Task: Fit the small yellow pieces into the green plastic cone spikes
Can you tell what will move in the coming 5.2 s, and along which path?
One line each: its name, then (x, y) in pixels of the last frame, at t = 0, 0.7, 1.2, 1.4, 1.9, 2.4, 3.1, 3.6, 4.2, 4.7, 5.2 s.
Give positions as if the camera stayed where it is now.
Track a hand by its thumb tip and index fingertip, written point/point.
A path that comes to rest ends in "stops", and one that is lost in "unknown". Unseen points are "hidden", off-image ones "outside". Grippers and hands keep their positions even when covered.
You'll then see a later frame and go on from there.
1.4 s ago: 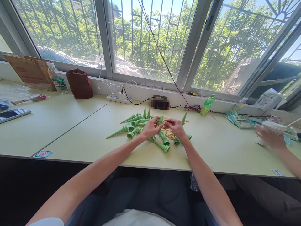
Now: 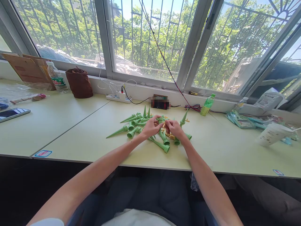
left hand: (165, 123)/(163, 118) (164, 123)/(162, 118) (165, 125)/(164, 119) (165, 126)/(165, 120) (165, 126)/(165, 120) (165, 126)/(165, 120) (163, 119)/(161, 119) (163, 117)/(161, 124) (162, 116)/(161, 124) (162, 116)/(161, 124) (164, 118)/(165, 124)

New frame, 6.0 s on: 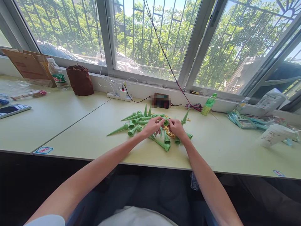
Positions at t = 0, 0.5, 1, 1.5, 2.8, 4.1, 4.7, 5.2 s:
left hand: (167, 120)/(167, 121) (168, 121)/(166, 120) (168, 123)/(167, 120) (169, 124)/(167, 118) stops

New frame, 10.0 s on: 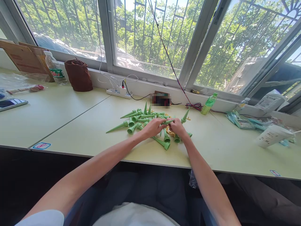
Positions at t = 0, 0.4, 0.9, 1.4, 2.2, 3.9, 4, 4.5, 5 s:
left hand: (167, 125)/(169, 123) (169, 123)/(166, 128) (168, 118)/(167, 125) (165, 116)/(165, 123) (169, 118)/(165, 122) (167, 125)/(167, 125) (167, 125)/(166, 125) (168, 124)/(161, 124) (167, 125)/(166, 125)

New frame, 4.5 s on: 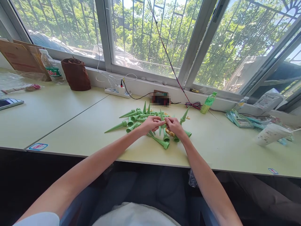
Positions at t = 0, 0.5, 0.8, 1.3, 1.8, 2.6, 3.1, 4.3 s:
left hand: (167, 123)/(161, 123) (166, 124)/(165, 124) (167, 121)/(161, 124) (166, 124)/(165, 125) (166, 121)/(162, 124) (167, 123)/(162, 126) (167, 120)/(161, 123) (165, 124)/(166, 116)

